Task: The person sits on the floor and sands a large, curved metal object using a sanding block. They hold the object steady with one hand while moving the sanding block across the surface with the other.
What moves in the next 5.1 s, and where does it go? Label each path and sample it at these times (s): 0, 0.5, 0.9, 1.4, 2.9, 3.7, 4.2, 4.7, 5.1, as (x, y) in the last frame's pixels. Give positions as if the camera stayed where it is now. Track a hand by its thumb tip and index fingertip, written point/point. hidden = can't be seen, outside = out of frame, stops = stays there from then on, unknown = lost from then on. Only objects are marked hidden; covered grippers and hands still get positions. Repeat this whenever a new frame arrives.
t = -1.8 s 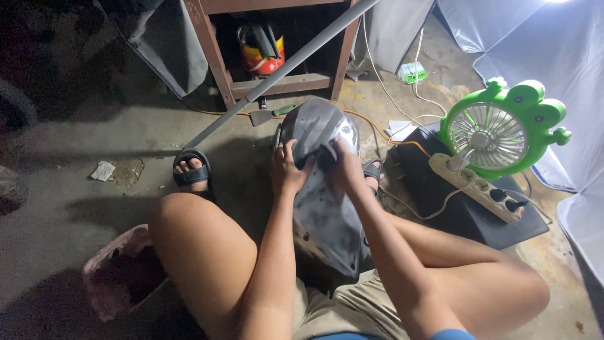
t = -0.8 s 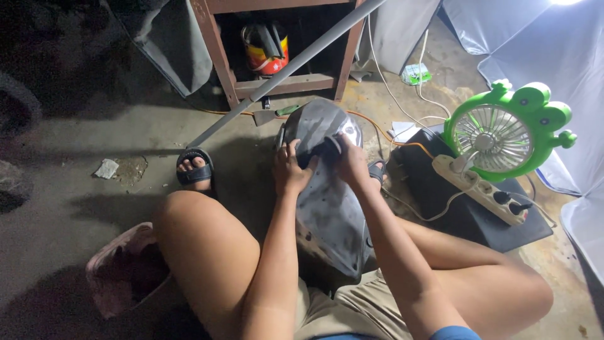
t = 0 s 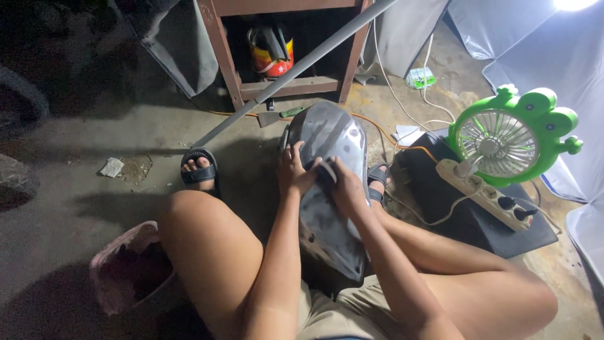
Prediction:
small gray sanding block: (328, 171) (327, 175) (327, 175) (328, 174) (329, 175) (339, 152) (345, 158) (339, 171) (347, 152)
right hand: (329, 181)/(333, 154) (330, 185)/(332, 158) (330, 184)/(327, 162) (332, 186)/(330, 160) (333, 182)/(331, 160) (342, 165)/(343, 139) (346, 169)/(346, 144) (345, 183)/(343, 154) (347, 159)/(340, 143)

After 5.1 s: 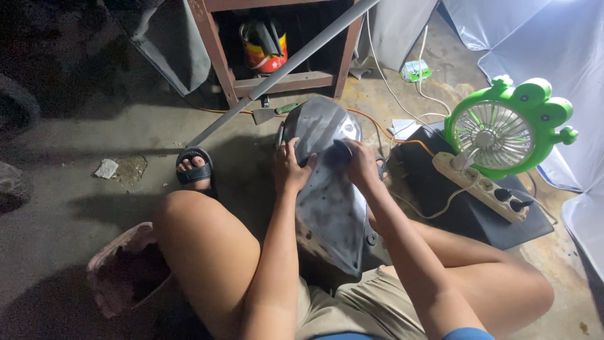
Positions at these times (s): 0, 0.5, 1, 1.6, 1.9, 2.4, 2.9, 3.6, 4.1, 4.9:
small gray sanding block: (343, 149) (336, 143) (337, 145) (335, 162) (338, 148) (339, 148) (338, 152) (334, 171) (335, 173) (337, 154)
right hand: (344, 157)/(336, 141) (345, 144)/(342, 136) (339, 149)/(337, 138) (339, 168)/(336, 149) (341, 155)/(337, 139) (341, 154)/(336, 140) (340, 157)/(334, 142) (337, 178)/(334, 159) (340, 186)/(336, 162) (338, 157)/(336, 143)

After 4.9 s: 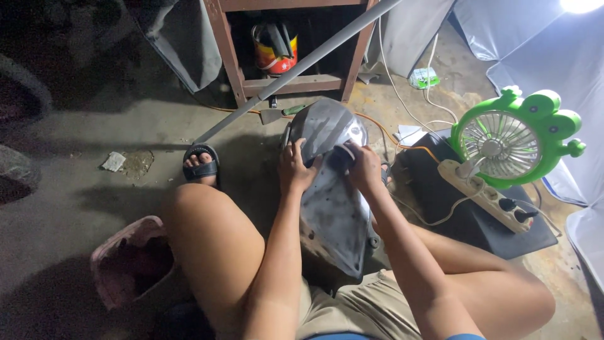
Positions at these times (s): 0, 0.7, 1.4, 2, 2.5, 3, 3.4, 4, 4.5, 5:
small gray sanding block: (344, 154) (340, 174) (344, 155) (344, 153) (343, 153) (345, 153) (343, 155) (344, 151) (341, 154) (341, 157)
right hand: (345, 158)/(344, 143) (343, 182)/(342, 163) (348, 158)/(343, 143) (349, 156)/(345, 142) (347, 158)/(344, 142) (349, 158)/(346, 142) (348, 160)/(345, 144) (347, 155)/(344, 140) (346, 159)/(343, 142) (345, 162)/(343, 144)

